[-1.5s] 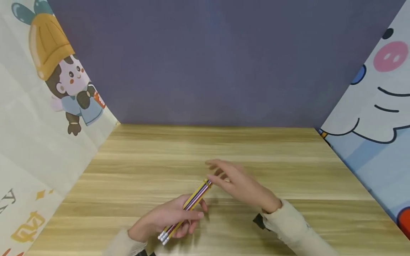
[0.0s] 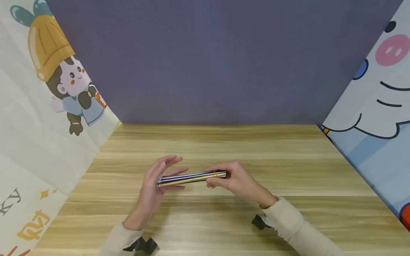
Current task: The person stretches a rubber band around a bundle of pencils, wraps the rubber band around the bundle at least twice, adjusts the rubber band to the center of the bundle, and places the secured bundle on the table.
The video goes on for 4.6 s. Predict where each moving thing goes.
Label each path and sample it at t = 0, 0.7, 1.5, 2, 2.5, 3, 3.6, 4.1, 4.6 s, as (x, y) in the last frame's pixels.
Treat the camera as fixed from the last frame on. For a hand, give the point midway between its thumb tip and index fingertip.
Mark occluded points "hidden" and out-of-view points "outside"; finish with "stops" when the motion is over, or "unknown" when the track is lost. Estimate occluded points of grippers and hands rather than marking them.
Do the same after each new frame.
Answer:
bundle of striped pencils: (193, 178) (192, 177) (191, 176) (193, 176) (198, 180) (197, 178) (196, 179) (195, 181) (199, 188)
left hand: (172, 162) (169, 161) (169, 162) (171, 164) (178, 168) (174, 167) (173, 167) (172, 169) (180, 171)
right hand: (206, 179) (211, 176) (212, 175) (211, 177) (210, 182) (212, 180) (211, 181) (206, 185) (207, 193)

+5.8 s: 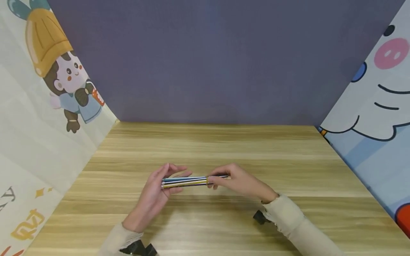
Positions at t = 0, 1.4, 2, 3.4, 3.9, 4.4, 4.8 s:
bundle of striped pencils: (195, 181) (196, 183) (198, 186) (201, 187) (201, 187) (201, 189) (196, 181)
yellow rubber band: (207, 181) (206, 183) (208, 186) (208, 187) (204, 185) (201, 183) (198, 181)
left hand: (172, 169) (173, 170) (177, 172) (181, 176) (180, 176) (181, 177) (174, 172)
right hand: (208, 183) (207, 192) (207, 197) (201, 192) (205, 191) (207, 194) (204, 185)

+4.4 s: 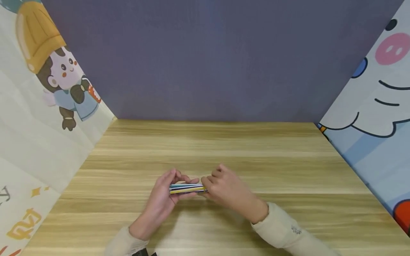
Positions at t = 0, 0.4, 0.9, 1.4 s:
bundle of striped pencils: (199, 188) (195, 180) (196, 175) (205, 181)
yellow rubber band: (199, 181) (196, 180) (203, 175) (210, 181)
left hand: (180, 176) (173, 171) (183, 174) (191, 184)
right hand: (206, 192) (202, 183) (215, 182) (222, 188)

